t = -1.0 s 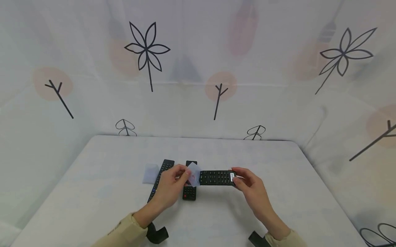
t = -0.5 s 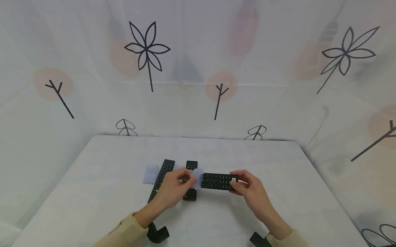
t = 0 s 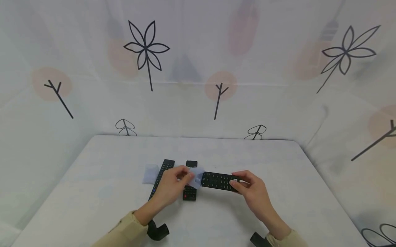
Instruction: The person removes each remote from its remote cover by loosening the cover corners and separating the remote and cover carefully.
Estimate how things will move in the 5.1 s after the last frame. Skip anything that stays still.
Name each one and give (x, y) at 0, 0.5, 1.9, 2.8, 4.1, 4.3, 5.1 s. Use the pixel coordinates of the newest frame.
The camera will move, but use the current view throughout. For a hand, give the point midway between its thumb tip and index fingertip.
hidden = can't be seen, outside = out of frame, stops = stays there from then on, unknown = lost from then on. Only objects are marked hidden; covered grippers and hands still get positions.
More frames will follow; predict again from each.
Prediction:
black remote with white label: (213, 180) (215, 180) (222, 183) (223, 182) (230, 183) (231, 188) (231, 196)
translucent pale blue remote cover: (196, 178) (193, 177) (188, 177) (186, 176) (184, 168) (187, 169) (201, 176)
left hand: (198, 177) (194, 178) (189, 180) (186, 177) (183, 170) (187, 171) (201, 178)
right hand: (236, 180) (240, 179) (247, 182) (248, 181) (259, 175) (258, 175) (252, 174)

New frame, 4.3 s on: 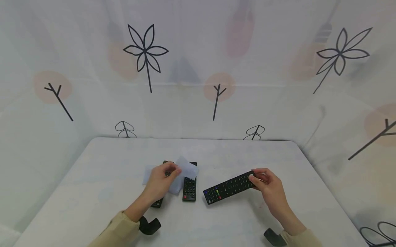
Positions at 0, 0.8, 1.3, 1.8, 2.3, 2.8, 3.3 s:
black remote with white label: (230, 187) (230, 195) (228, 196) (226, 195) (224, 191) (222, 188) hidden
translucent pale blue remote cover: (186, 169) (200, 176) (207, 181) (205, 184) (205, 184) (206, 184) hidden
left hand: (186, 171) (201, 178) (207, 181) (210, 180) stops
right hand: (257, 174) (250, 174) (247, 174) (241, 172) (235, 168) (230, 168) unknown

